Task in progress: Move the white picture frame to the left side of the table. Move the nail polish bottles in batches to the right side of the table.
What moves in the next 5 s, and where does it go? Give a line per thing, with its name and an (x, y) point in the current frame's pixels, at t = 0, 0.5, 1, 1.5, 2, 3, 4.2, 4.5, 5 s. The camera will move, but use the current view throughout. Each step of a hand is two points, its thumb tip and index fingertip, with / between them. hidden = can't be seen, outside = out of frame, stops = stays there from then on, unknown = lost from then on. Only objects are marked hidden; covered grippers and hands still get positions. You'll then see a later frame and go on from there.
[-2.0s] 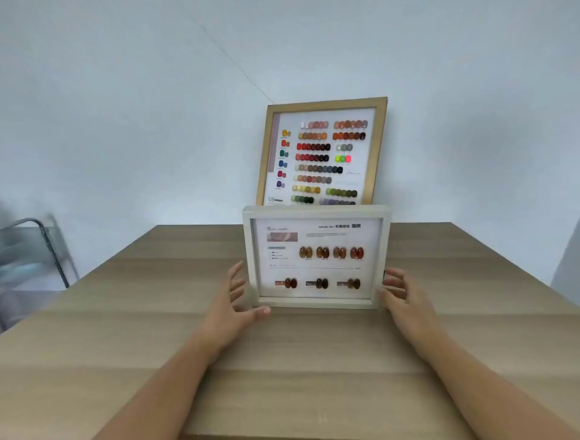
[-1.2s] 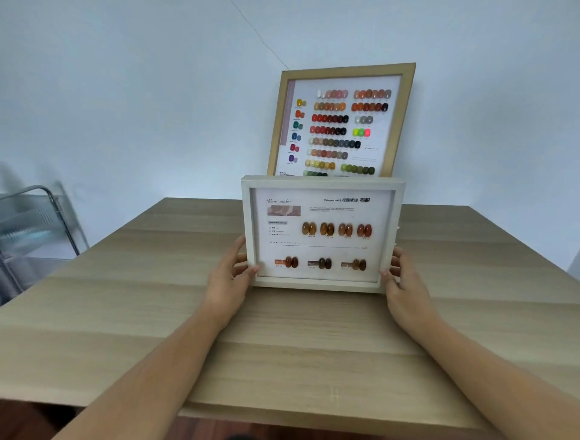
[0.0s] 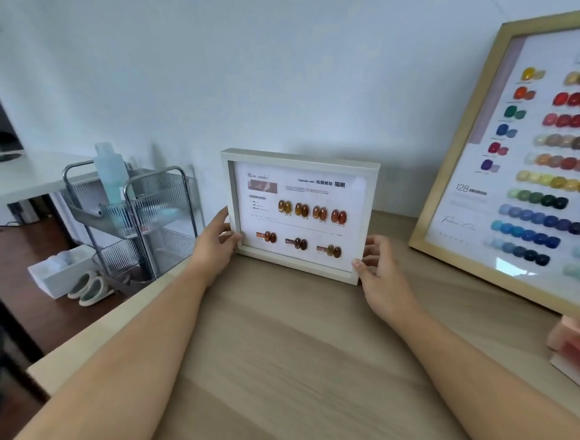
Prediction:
left hand: (238, 234)/(231, 205) (243, 249)/(223, 216) (390, 368)/(383, 330) outside/(565, 328) outside outside outside outside outside
right hand: (352, 258)/(359, 243) (361, 272)/(375, 247) outside outside outside outside outside outside outside

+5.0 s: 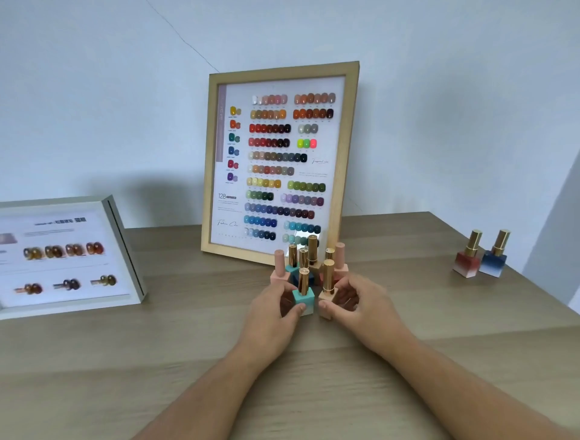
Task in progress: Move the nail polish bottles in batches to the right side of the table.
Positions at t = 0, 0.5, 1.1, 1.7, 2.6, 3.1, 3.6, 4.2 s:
turquoise nail polish bottle: (304, 298) (390, 292) (470, 275) stops
tan nail polish bottle: (327, 297) (441, 290) (497, 275) (502, 272) stops
pink nail polish bottle: (280, 274) (280, 274) (280, 274) (280, 274) (286, 279) (288, 287) (358, 303) (487, 289)
red nail polish bottle: (327, 267) (327, 267) (327, 267) (327, 267) (330, 282) (329, 286) (417, 294) (521, 291)
left hand: (305, 302)/(301, 287) (392, 299)/(392, 286) (473, 280)/(469, 271) (459, 285)/(454, 277) (295, 288)/(285, 267) (293, 295)/(289, 280) (364, 313)/(360, 298) (491, 299)/(483, 283)
right hand: (318, 304)/(332, 296) (431, 295)/(446, 296) (490, 269)/(506, 277) (504, 276)/(524, 284) (329, 288)/(330, 262) (327, 292)/(330, 280) (415, 300)/(411, 289) (521, 293)/(522, 289)

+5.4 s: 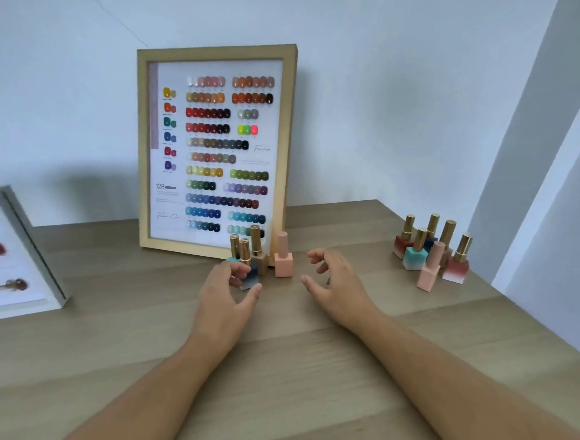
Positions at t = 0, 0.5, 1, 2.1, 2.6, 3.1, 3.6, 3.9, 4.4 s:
dark blue nail polish bottle: (246, 271) (251, 269) (304, 283) (405, 260) (422, 260) stops
pink nail polish bottle: (284, 260) (284, 261) (355, 275) (464, 278) (490, 279) stops
turquoise nail polish bottle: (234, 259) (234, 259) (234, 259) (234, 259) (234, 259) (234, 259) (253, 260) (251, 260) (376, 293)
tan nail polish bottle: (258, 257) (258, 257) (258, 257) (258, 257) (258, 257) (258, 257) (273, 257) (282, 260) (449, 293)
left hand: (259, 285)/(252, 271) (255, 277)/(248, 264) (305, 292)/(306, 281) (400, 267)/(397, 254) (318, 287)/(317, 276) (236, 275)/(226, 260) (256, 265)/(249, 252) (254, 265)/(249, 251) (379, 298)/(378, 281)
right hand: (301, 276)/(305, 255) (282, 265)/(283, 253) (351, 280)/(351, 265) (462, 281)/(468, 268) (403, 298)/(411, 292) (275, 269)/(278, 249) (268, 258)/(276, 243) (279, 261)/(282, 246) (447, 298)/(447, 287)

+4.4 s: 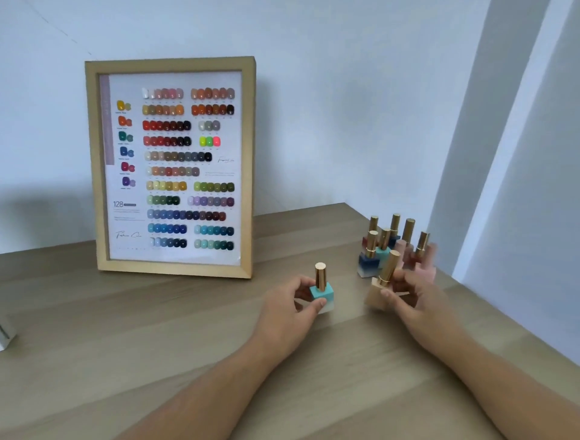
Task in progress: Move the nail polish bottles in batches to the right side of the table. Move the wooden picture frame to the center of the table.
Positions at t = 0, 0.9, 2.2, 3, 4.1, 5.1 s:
turquoise nail polish bottle: (322, 294) (405, 285) hidden hidden hidden hidden
tan nail polish bottle: (382, 288) (446, 287) hidden hidden hidden hidden
left hand: (324, 299)/(322, 283) (406, 291)/(401, 274) (123, 252)/(94, 233) (114, 253)/(99, 234) (123, 246)/(106, 229) (121, 236)/(102, 205)
right hand: (380, 292)/(379, 283) (450, 286)/(455, 271) (247, 242)/(257, 224) (249, 238)/(256, 218) (249, 224)/(254, 203) (246, 215)/(251, 189)

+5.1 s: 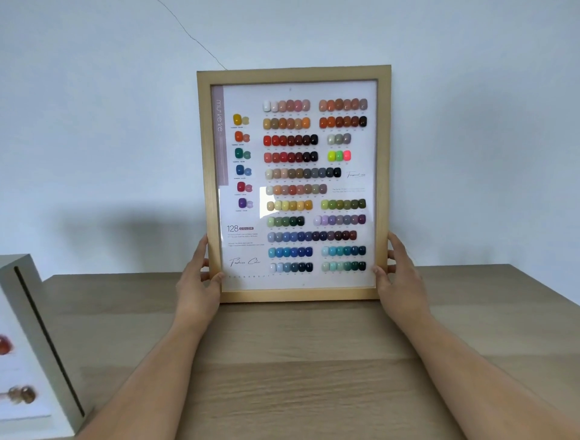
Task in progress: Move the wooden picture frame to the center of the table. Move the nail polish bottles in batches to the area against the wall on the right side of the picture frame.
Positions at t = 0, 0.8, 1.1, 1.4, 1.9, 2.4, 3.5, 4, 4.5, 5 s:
dark blue nail polish bottle: hidden hidden hidden hidden hidden hidden outside outside (573, 284) (560, 287)
dark blue nail polish bottle: outside outside outside outside outside hidden outside (551, 286) (544, 285) (539, 287)
left hand: (218, 272)/(205, 233) (222, 269)/(201, 234) (218, 270)/(202, 233) (218, 269)/(202, 233) (221, 289)/(200, 248) (471, 354)/(482, 324) outside (550, 256)/(546, 254) (549, 265)/(539, 246) (529, 292)/(522, 280)
right hand: (373, 265)/(384, 230) (381, 264)/(389, 235) (381, 269)/(387, 237) (380, 272)/(385, 238) (396, 284)/(408, 250) outside outside outside (564, 258)/(551, 241) (560, 295)/(551, 284)

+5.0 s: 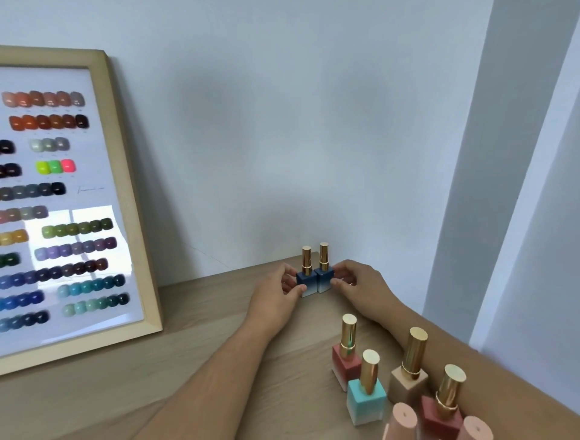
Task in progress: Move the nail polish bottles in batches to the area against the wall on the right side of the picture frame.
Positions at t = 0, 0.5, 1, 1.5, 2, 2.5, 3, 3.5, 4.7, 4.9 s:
dark blue nail polish bottle: (324, 275) (322, 269) (319, 264) stops
tan nail polish bottle: (409, 379) (409, 379) (409, 379) (409, 379) (409, 379) (412, 383) (337, 285) (308, 292) (306, 272) (305, 270)
dark blue nail polish bottle: (307, 279) (306, 272) (303, 266) (306, 271) stops
tan nail polish bottle: outside outside outside outside outside outside (424, 295) (337, 289) (323, 271) (321, 267)
left hand: (305, 283)/(300, 273) (303, 275)/(299, 266) (302, 270)/(292, 257) (315, 334)/(314, 318) (402, 334)/(416, 314) (422, 335)/(425, 323) (333, 245)/(341, 235) (308, 262)/(316, 253) (307, 275)/(294, 264) (305, 273)/(293, 263)
right hand: (331, 280)/(328, 270) (323, 273)/(324, 260) (323, 267)/(331, 249) (411, 302)/(403, 295) outside outside (439, 260)/(433, 256) (336, 259)/(331, 257) (329, 273)/(327, 256) (326, 271)/(325, 254)

